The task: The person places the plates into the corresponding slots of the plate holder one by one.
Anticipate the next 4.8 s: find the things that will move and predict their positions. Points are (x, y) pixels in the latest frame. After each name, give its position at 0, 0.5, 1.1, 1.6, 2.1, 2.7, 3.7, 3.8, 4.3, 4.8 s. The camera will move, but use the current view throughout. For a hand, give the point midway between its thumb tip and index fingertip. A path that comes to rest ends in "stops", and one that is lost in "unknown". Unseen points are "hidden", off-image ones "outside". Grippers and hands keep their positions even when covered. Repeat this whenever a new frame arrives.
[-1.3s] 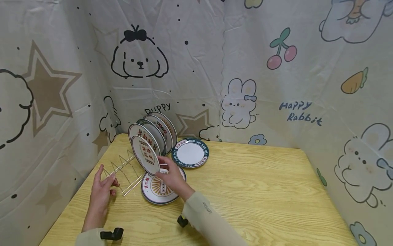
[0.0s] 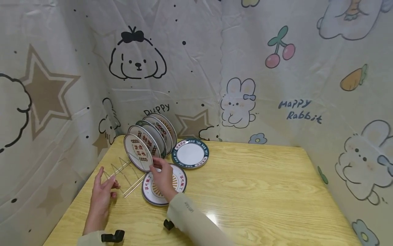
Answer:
white plate with teal lettered rim: (190, 154) (190, 154) (190, 154) (190, 154) (190, 153) (190, 153) (197, 157) (199, 157) (203, 159) (204, 161)
right hand: (151, 161) (151, 162) (155, 162) (184, 152) (207, 149) (207, 155) (213, 158) (214, 158) (218, 160) (218, 163)

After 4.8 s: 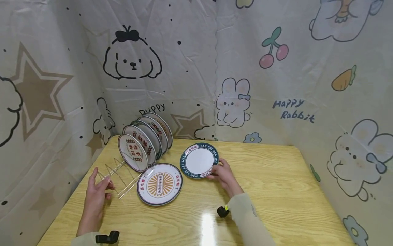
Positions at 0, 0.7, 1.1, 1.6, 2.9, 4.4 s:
white plate with teal lettered rim: (200, 161) (200, 158) (196, 160) (190, 166) (163, 173) (142, 165)
right hand: (213, 162) (213, 161) (210, 162) (205, 167) (179, 176) (155, 171)

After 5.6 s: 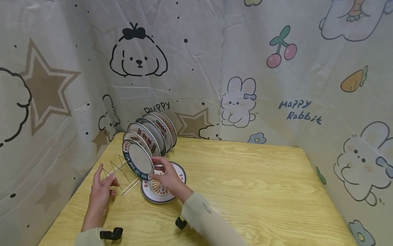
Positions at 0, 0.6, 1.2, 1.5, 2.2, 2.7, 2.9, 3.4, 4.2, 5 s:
white plate with teal lettered rim: (139, 159) (134, 158) stops
right hand: (151, 166) (146, 164) (145, 165) (145, 165) (144, 167) (150, 165) (160, 163) (185, 160) (183, 168) (186, 173)

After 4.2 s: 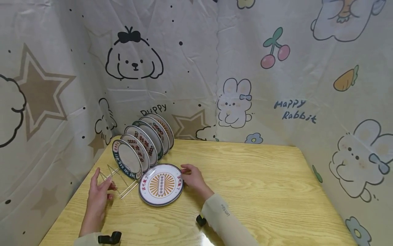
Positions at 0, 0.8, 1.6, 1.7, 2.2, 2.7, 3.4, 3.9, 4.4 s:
white plate with orange sunburst: (161, 184) (165, 186) (168, 187) (169, 187) (168, 185) (164, 187) (158, 182) (152, 181) (151, 179)
right hand: (180, 170) (184, 175) (187, 176) (188, 176) (186, 177) (184, 179) (176, 181) (169, 182) (166, 181)

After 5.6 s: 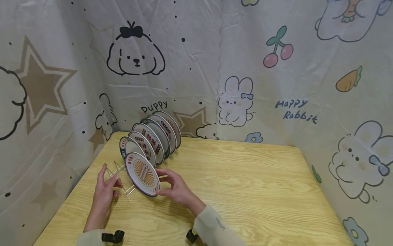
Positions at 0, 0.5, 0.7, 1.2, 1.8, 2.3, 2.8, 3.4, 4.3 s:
white plate with orange sunburst: (142, 174) (139, 172) (136, 169) (132, 166) (129, 164) stops
right hand: (156, 179) (152, 178) (150, 176) (144, 173) (142, 171) (141, 171) (142, 172) (144, 171) (130, 184)

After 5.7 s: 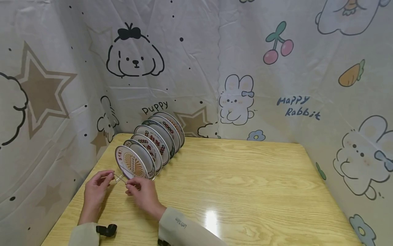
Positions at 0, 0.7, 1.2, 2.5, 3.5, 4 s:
small white plate with red characters: (148, 147) (155, 147) (166, 146) (208, 143) stops
white plate with teal lettered rim: (142, 153) (150, 153) (162, 152) (209, 150) stops
white plate with orange sunburst: (131, 164) (139, 165) (152, 167) (209, 171) stops
wire plate rack holding plates: (146, 162) (153, 162) (164, 162) (208, 162) stops
left hand: (115, 170) (124, 173) (137, 175) (198, 186) (199, 182) (199, 182)
right hand: (128, 183) (138, 186) (153, 187) (219, 187) (220, 184) (220, 183)

